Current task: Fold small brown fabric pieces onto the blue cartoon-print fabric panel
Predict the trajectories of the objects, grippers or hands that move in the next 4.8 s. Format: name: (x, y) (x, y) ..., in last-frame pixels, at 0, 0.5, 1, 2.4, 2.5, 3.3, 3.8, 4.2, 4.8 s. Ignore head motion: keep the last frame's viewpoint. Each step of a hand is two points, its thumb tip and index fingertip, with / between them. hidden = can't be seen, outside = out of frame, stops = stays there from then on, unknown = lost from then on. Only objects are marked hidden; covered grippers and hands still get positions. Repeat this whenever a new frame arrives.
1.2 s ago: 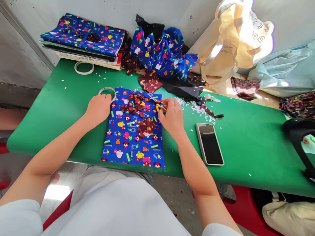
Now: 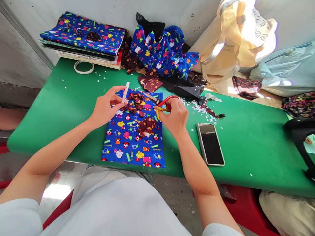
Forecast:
white tape roll: (125, 93) (131, 99) (132, 99) (131, 99) (131, 99) (117, 98) (109, 98) stops
red and yellow scissors: (159, 105) (152, 111) (150, 112) (150, 113) (150, 113) (159, 106) stops
small brown fabric piece: hidden hidden hidden hidden hidden hidden (149, 122) (148, 121) (139, 123)
left hand: (124, 104)/(127, 88) (127, 110)/(132, 97) (128, 111)/(134, 99) (127, 110)/(133, 102) (126, 110)/(133, 102) (115, 102)/(118, 100) (127, 111)/(129, 113) (135, 124)/(135, 125) (137, 125)/(136, 126)
right hand: (157, 107)/(164, 106) (147, 114)/(155, 110) (146, 114)/(152, 111) (147, 114)/(154, 116) (147, 114)/(155, 116) (160, 109)/(161, 107) (150, 123)/(149, 121) (149, 120)/(150, 122) (140, 124)/(142, 124)

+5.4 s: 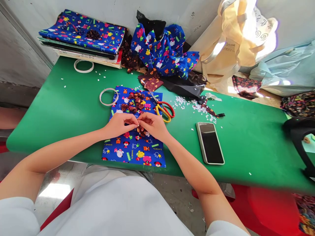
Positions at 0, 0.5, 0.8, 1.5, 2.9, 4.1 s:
left hand: (138, 126)/(138, 126) (138, 124)/(137, 124) (138, 122)/(135, 119) (138, 122)/(134, 120) (137, 123)/(135, 122) (137, 122)/(137, 124)

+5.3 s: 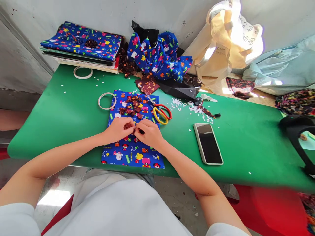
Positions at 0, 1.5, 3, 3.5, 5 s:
small brown fabric piece: (135, 129) (137, 121) stops
left hand: (133, 129)/(133, 131) (136, 122)/(133, 123) (135, 122)/(133, 127) stops
right hand: (137, 127)/(138, 134) (138, 122)/(139, 126) stops

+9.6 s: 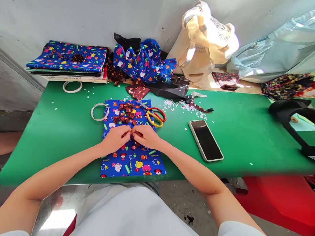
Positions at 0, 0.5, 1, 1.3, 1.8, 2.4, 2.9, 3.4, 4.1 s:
small brown fabric piece: (132, 134) (132, 133) (132, 133) (132, 133) (133, 133) (133, 131) (133, 131) (134, 128) (138, 125)
right hand: (134, 134)/(135, 138) (135, 134)/(136, 137) (134, 134)/(136, 138) (134, 134)/(136, 138) (135, 133)/(136, 137) (134, 128)/(132, 130) (134, 128)/(130, 128) (135, 126)/(132, 124) (140, 123)/(139, 126)

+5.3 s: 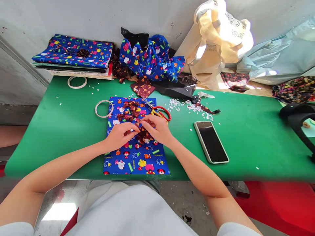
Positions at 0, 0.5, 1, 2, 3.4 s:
small brown fabric piece: (140, 125) (139, 127) (138, 127) (136, 126) (135, 128)
left hand: (136, 132)/(138, 133) (137, 132)/(138, 133) (137, 132)/(138, 134) (135, 127)/(134, 128) (134, 129)/(132, 127)
right hand: (142, 121)/(141, 124) (139, 127)/(138, 128) (138, 125)/(139, 128) (137, 126)/(137, 128) (136, 129)/(136, 130)

